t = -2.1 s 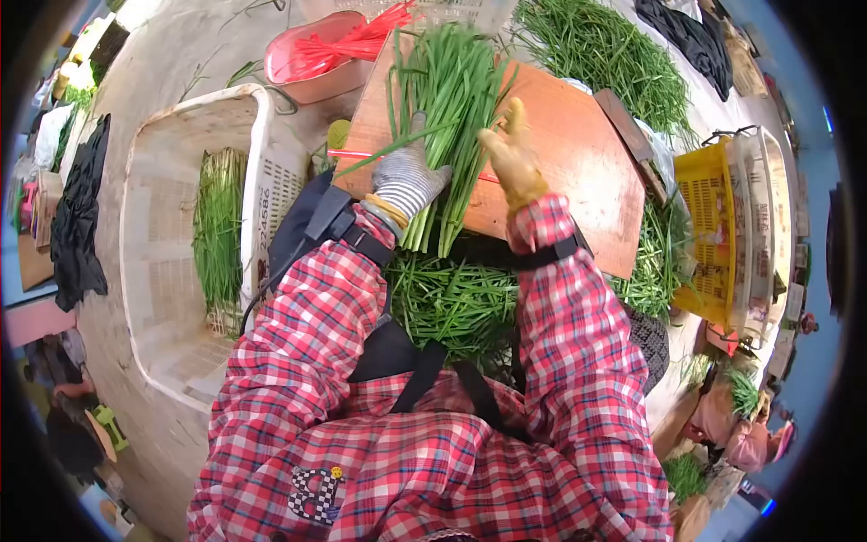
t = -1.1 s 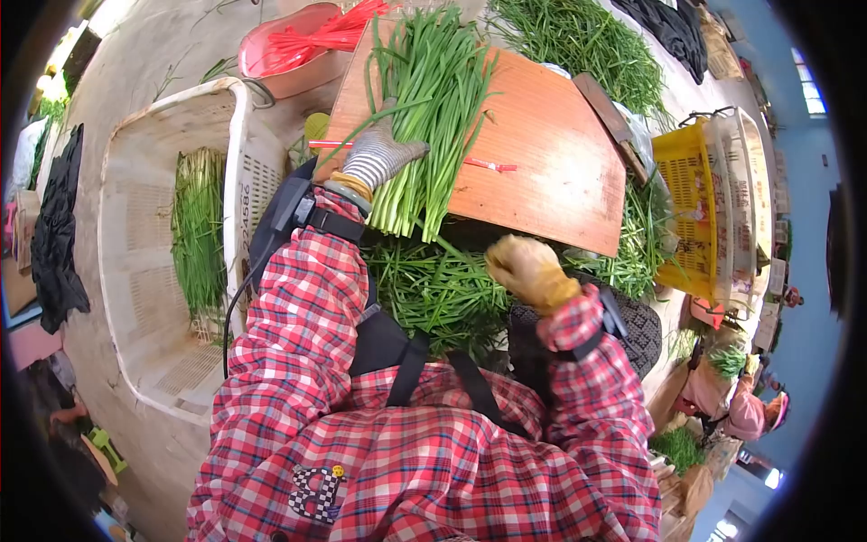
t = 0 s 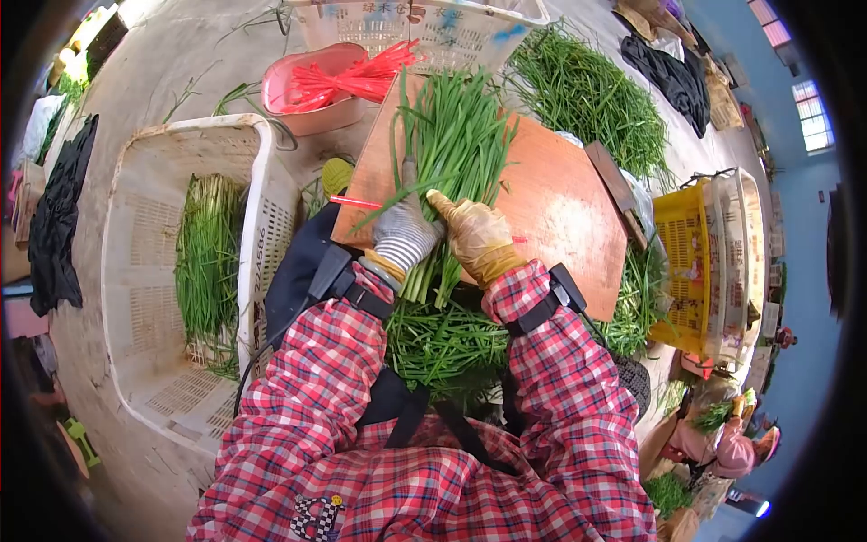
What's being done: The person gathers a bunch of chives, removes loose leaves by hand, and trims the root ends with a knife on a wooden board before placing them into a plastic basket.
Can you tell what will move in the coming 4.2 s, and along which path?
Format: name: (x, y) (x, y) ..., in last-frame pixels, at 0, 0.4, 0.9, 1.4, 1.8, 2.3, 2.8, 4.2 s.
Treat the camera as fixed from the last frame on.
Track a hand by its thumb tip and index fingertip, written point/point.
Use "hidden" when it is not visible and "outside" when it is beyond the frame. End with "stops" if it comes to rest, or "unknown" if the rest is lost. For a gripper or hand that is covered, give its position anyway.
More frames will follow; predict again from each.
bunch of cleaned chives with pale stems: (450, 165) (445, 183) (442, 186) (442, 187) (442, 186) (438, 182) (445, 184) (439, 149)
left hand: (445, 221)/(405, 161) (433, 209)/(397, 163) (407, 197)/(396, 176) (433, 204)/(394, 178) (400, 213)/(391, 173) (389, 206)/(395, 177) (407, 218)/(397, 180) (233, 268)/(229, 258)
right hand: (458, 222)/(432, 192) (508, 171)/(502, 147) (463, 278)/(454, 249) (504, 214)/(507, 200) (527, 174)/(519, 152) (417, 276)/(425, 247) (436, 249)/(441, 247) (219, 226)/(233, 220)

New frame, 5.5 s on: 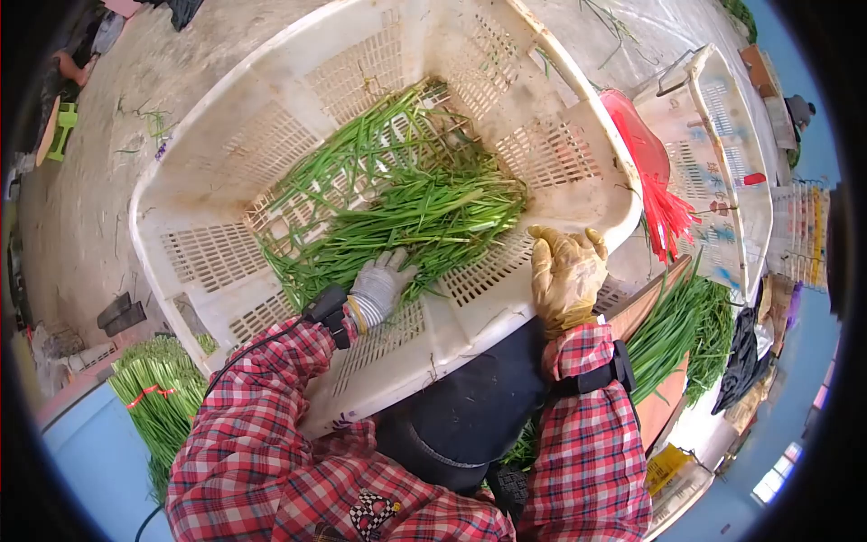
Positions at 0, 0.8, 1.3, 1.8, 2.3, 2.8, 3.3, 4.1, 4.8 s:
bunch of long dark green chives: (406, 224) (427, 221) (422, 237) (415, 324) (420, 293) (437, 209) (440, 217) (376, 233) (427, 303)
left hand: (395, 286)/(412, 267) (385, 155)/(369, 137) (405, 222)/(415, 187) (357, 353)/(368, 332) (351, 339)/(372, 304) (479, 252)/(486, 189) (417, 213)/(421, 209) (301, 212)/(322, 202) (393, 333)/(409, 276)
right hand: (539, 245)/(539, 231) (538, 247)/(539, 228) (534, 248)/(548, 213) (489, 346)/(500, 278) (497, 452)/(471, 413) (517, 424)/(469, 390) (498, 418)/(451, 382) (483, 414)/(449, 367) (566, 365)/(565, 268)

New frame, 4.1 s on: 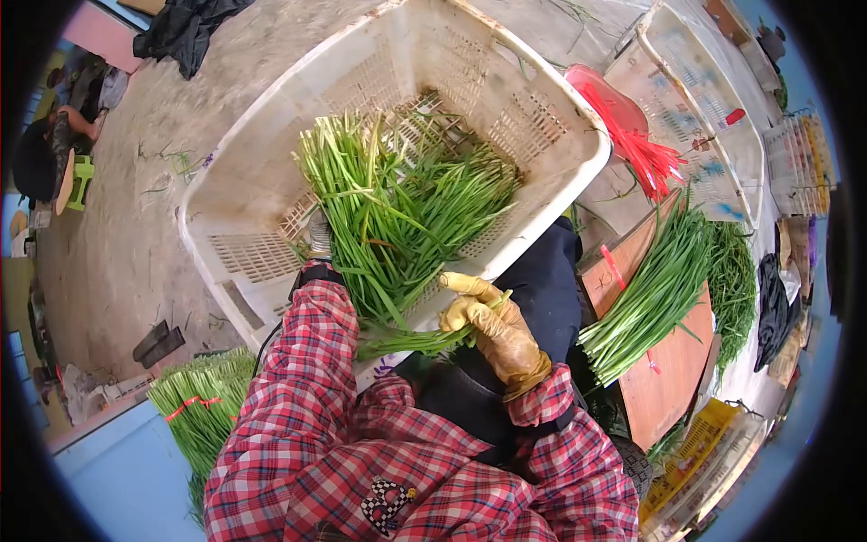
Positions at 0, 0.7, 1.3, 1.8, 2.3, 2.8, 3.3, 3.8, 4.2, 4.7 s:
bunch of long dark green chives: (386, 224) (425, 250) (421, 286) (560, 446) (583, 496) (564, 478) (585, 482) (585, 482) (594, 482) (588, 502)
left hand: (321, 211)/(337, 200) (402, 266)/(411, 228) (465, 354)/(476, 279) (520, 516)/(576, 479) (652, 483)/(645, 468) (598, 463)/(595, 456) (557, 522)/(621, 510) (616, 497)/(628, 481) (687, 379)/(693, 382) (640, 469)/(648, 463)
right hand: (478, 308)/(447, 280) (528, 241)/(521, 187) (540, 292)/(584, 205) (697, 449)/(714, 369) (664, 535)/(686, 504) (643, 510)/(664, 479) (647, 480)/(661, 458) (652, 486)/(669, 467) (655, 509)/(663, 495) (646, 537)/(670, 509)

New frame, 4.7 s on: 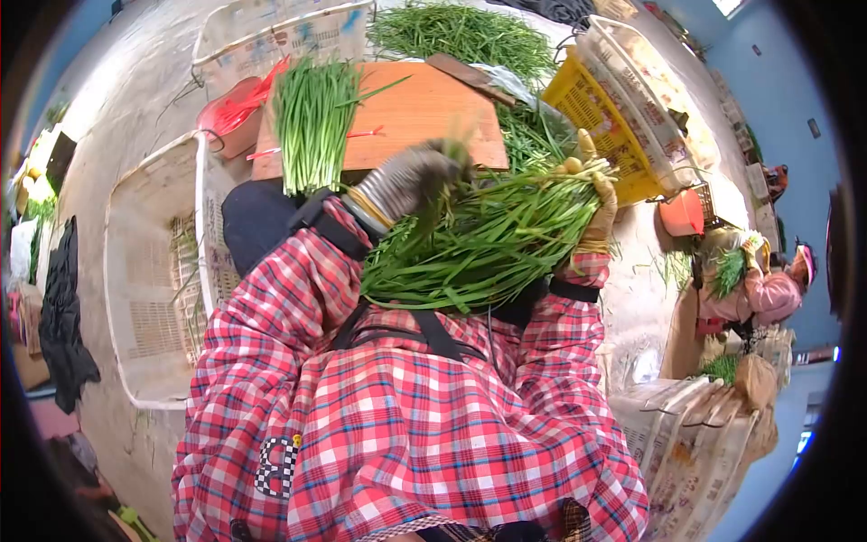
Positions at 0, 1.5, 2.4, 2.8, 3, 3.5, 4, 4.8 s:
bunch of long dark green chives: (488, 237) (452, 130) (435, 183) (432, 195) (440, 195) (422, 101) (454, 116) (421, 143)
cleaver with wooden handle: (467, 76) (467, 76) (467, 76) (467, 76) (467, 76) (481, 74) (536, 102) (530, 127)
left hand: (451, 165)/(466, 155) (467, 98)/(476, 67) (437, 144)/(461, 133) (398, 192)/(427, 190) (417, 203)/(436, 202) (403, 79)/(440, 89) (473, 119)/(466, 99) (445, 143)/(449, 128)
right hand: (600, 173)/(586, 138) outside (450, 86)/(502, 43) (477, 105)/(493, 76) (480, 97)/(492, 76) (505, 97)/(514, 75) (538, 136)/(536, 130) (539, 183)/(545, 170)

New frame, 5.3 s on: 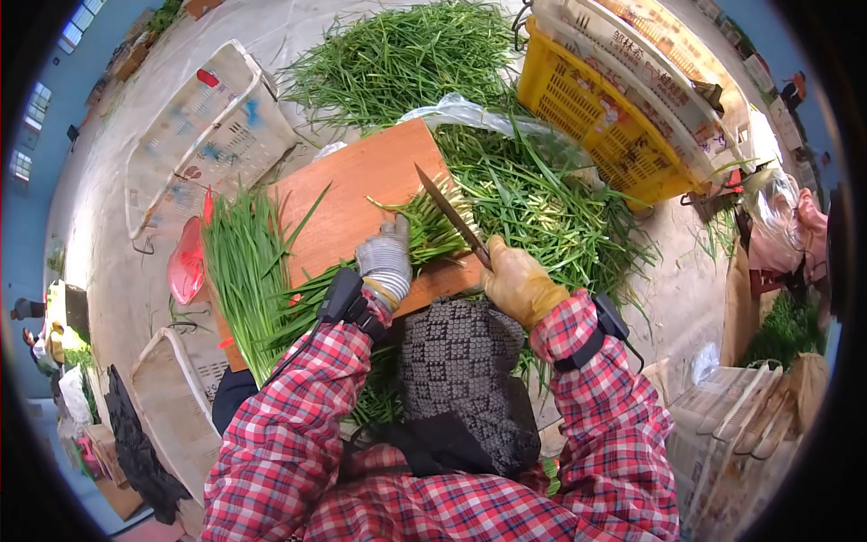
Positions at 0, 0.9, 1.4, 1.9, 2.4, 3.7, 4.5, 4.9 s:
bunch of long dark green chives: (373, 260) (369, 266) (374, 281) (371, 295) (353, 315) (368, 494) (329, 496) (317, 489)
cleaver with wooden handle: (451, 214) (445, 195) (453, 163) (407, 183) stops
left hand: (398, 245)/(398, 222) (396, 260)/(394, 220) (390, 256)/(375, 213) (376, 241)/(380, 236) (324, 257)/(343, 251) (325, 314)/(361, 308) (296, 435)/(327, 436) (303, 498)/(296, 468)
right hand: (482, 264)/(492, 249) (460, 251)/(471, 236) (478, 213)/(469, 173) (456, 278)/(452, 264) (395, 308)/(396, 287) outside outside/(274, 530) (272, 501)/(258, 477)

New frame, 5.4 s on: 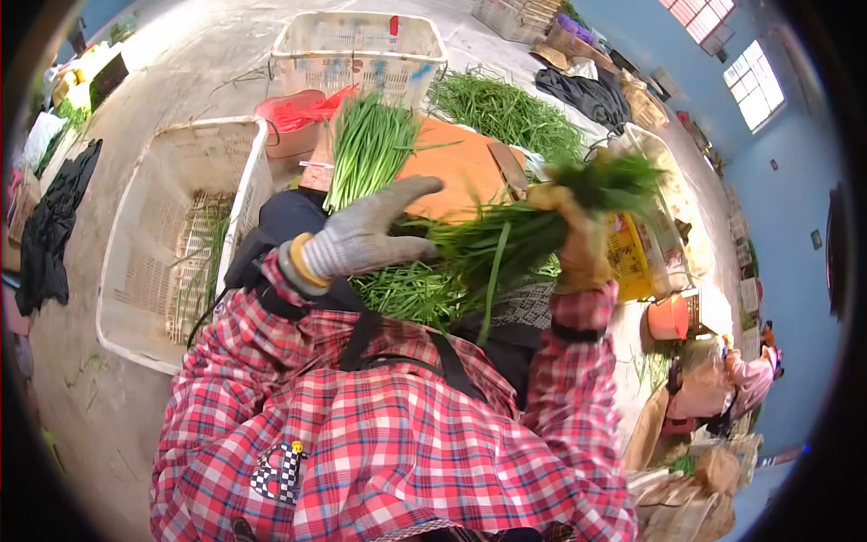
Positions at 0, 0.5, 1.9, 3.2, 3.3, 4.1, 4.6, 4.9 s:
bunch of long dark green chives: (515, 233) (509, 226) (406, 157) (317, 153) (313, 157) (336, 183) (316, 191) (299, 200)
left hand: (432, 252)/(435, 184) (525, 221)/(539, 195) (375, 51)/(387, 48) (243, 42)/(266, 34) (231, 46)/(257, 37) (292, 76)/(310, 78) (238, 79)/(260, 74) (209, 79)/(220, 88)
right hand: (563, 189)/(562, 163) (522, 152)/(520, 123) (504, 256)/(466, 226) (445, 305)/(447, 305) (461, 291)/(460, 290) (465, 232)/(446, 235) (481, 269)/(480, 271) (449, 263)/(454, 209)

